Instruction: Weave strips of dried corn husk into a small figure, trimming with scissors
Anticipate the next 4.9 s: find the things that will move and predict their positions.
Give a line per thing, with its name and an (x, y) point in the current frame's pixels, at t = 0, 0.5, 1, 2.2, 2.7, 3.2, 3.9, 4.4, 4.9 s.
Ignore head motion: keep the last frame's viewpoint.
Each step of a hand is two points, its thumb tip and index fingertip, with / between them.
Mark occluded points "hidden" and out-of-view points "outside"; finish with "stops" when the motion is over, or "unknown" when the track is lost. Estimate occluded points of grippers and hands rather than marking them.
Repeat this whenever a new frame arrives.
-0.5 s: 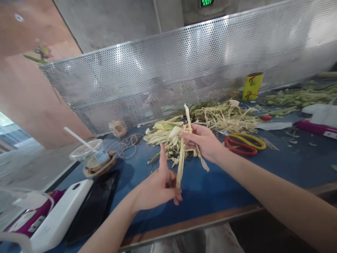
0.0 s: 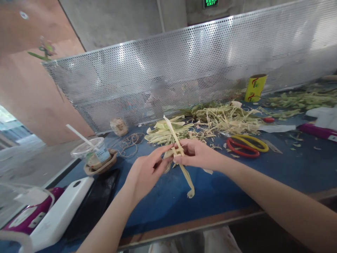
woven corn husk figure: (177, 152) (177, 144) (177, 149) (178, 156) (169, 153) (171, 158) (174, 155) (175, 157) (177, 156)
left hand: (169, 158)/(172, 147) (157, 148)/(155, 153) (176, 153)/(174, 152) (180, 153)/(182, 163) (173, 151)/(168, 165) (168, 147)/(171, 141) (167, 148)/(176, 147) (166, 146)/(166, 138) (174, 149)/(182, 160)
right hand: (173, 162)/(170, 155) (174, 149)/(176, 148) (173, 150)/(174, 149) (178, 141)/(184, 142) (178, 154)/(182, 158) (173, 161)/(166, 153) (171, 158)/(171, 153) (171, 160)/(177, 161) (176, 140)/(169, 150)

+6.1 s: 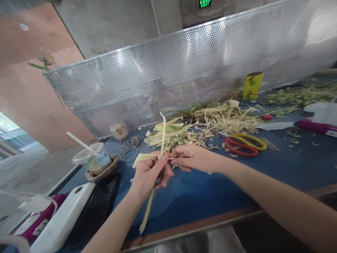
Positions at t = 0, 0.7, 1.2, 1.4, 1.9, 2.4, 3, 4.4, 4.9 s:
woven corn husk figure: (163, 157) (165, 158) (172, 161) (172, 157) (172, 160) (172, 157) (173, 156) (166, 153) (163, 152)
left hand: (170, 154)/(170, 170) (167, 163)/(177, 169) (173, 167)/(184, 159) (175, 165)/(176, 151) (166, 150)/(169, 145) (166, 150)/(180, 159) (179, 155)/(181, 163) (172, 155)/(170, 148) (166, 152)/(164, 148)
right hand: (171, 162)/(174, 166) (170, 163)/(162, 151) (169, 166)/(170, 162) (167, 159)/(171, 161) (167, 163)/(173, 162) (169, 150)/(172, 157) (170, 151)/(168, 149) (172, 150)/(174, 150) (175, 157)/(168, 153)

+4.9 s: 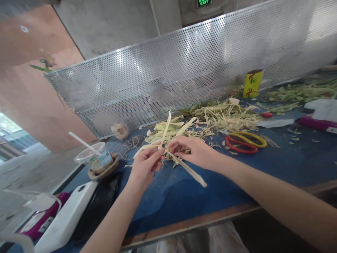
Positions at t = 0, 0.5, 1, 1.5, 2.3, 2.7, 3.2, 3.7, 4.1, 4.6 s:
woven corn husk figure: (164, 150) (171, 152) (170, 153) (172, 154) (183, 166) (178, 165) (175, 158) stops
left hand: (166, 150)/(165, 146) (174, 157)/(174, 156) (172, 152)/(173, 159) (181, 162)/(178, 163) (183, 163)/(190, 172) (179, 159)/(182, 167) (173, 154)/(177, 160) (173, 154)/(177, 161) (173, 154)/(177, 161) (176, 159)/(182, 154)
right hand: (176, 155)/(168, 151) (171, 152)/(179, 153) (172, 158)/(173, 158) (177, 152)/(171, 153) (173, 150)/(174, 151) (175, 161)/(168, 162) (177, 158)/(176, 161) (180, 153)/(179, 155) (177, 160)/(178, 164) (174, 164)/(168, 151)

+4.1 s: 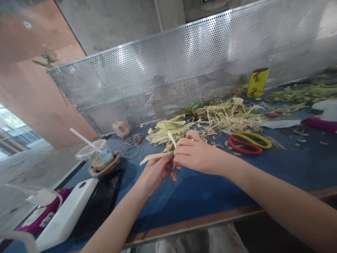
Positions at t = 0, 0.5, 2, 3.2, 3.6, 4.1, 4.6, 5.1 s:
woven corn husk figure: (175, 155) (176, 155) (177, 148) (177, 146) (180, 146) (176, 147) (174, 150) (174, 152)
left hand: (174, 153)/(179, 161) (178, 158)/(184, 154) (175, 154)/(168, 148) (178, 156)/(175, 154) (182, 166)/(179, 172) (170, 151)/(175, 147) (162, 145)/(169, 140) (171, 152)/(177, 147)
right hand: (179, 159)/(180, 163) (176, 163)/(170, 150) (171, 154)/(173, 150) (173, 158)/(171, 149) (175, 148)/(174, 142) (172, 156)/(170, 152) (169, 159)/(169, 157) (175, 149)/(172, 142)

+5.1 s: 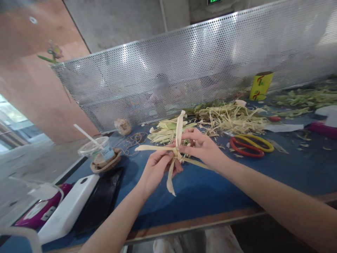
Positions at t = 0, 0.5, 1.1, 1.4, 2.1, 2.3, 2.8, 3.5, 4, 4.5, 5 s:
woven corn husk figure: (177, 152) (181, 162) (172, 149) (173, 148) (181, 153) (178, 153) (162, 146) (177, 154) (180, 150) (179, 150) (168, 152)
left hand: (174, 151)/(180, 147) (185, 156)/(183, 165) (173, 150)/(170, 141) (172, 150)/(170, 139) (181, 158)/(182, 148) (181, 156)/(177, 152) (167, 145)/(164, 147) (176, 153)/(171, 143) (174, 150)/(178, 141) (172, 147)/(180, 142) (172, 149)/(172, 153)
right hand: (178, 148)/(175, 141) (181, 141)/(182, 144) (180, 156)/(182, 154) (175, 152)/(174, 151) (178, 160)/(175, 130) (177, 163)/(174, 129) (180, 151)/(173, 130) (177, 161)/(173, 156) (176, 154)/(176, 154) (175, 154)/(176, 148) (181, 152)/(175, 139)

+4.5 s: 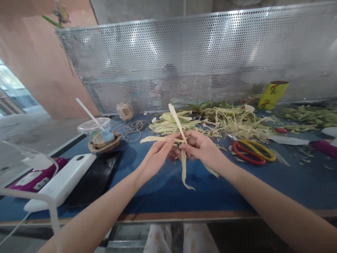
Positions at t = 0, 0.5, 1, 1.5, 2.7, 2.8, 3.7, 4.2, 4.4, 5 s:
woven corn husk figure: (184, 143) (173, 143) (184, 151) (185, 150) (184, 145) (185, 144) (183, 144) (181, 146) (179, 143) (178, 141)
left hand: (178, 138)/(185, 136) (177, 141)/(176, 145) (187, 146)/(190, 156) (186, 147)/(189, 155) (184, 154)/(170, 128) (184, 153)/(172, 129) (186, 155)/(186, 148) (186, 150)/(189, 140) (180, 146)/(183, 137) (176, 144)/(184, 146)
right hand: (179, 146)/(180, 141) (186, 145)/(181, 131) (184, 145)/(182, 144) (190, 136)/(194, 137) (180, 148)/(178, 147) (182, 144)/(180, 144) (182, 144)/(181, 148) (186, 138)/(183, 129) (184, 143)/(182, 133) (181, 151)/(181, 141)

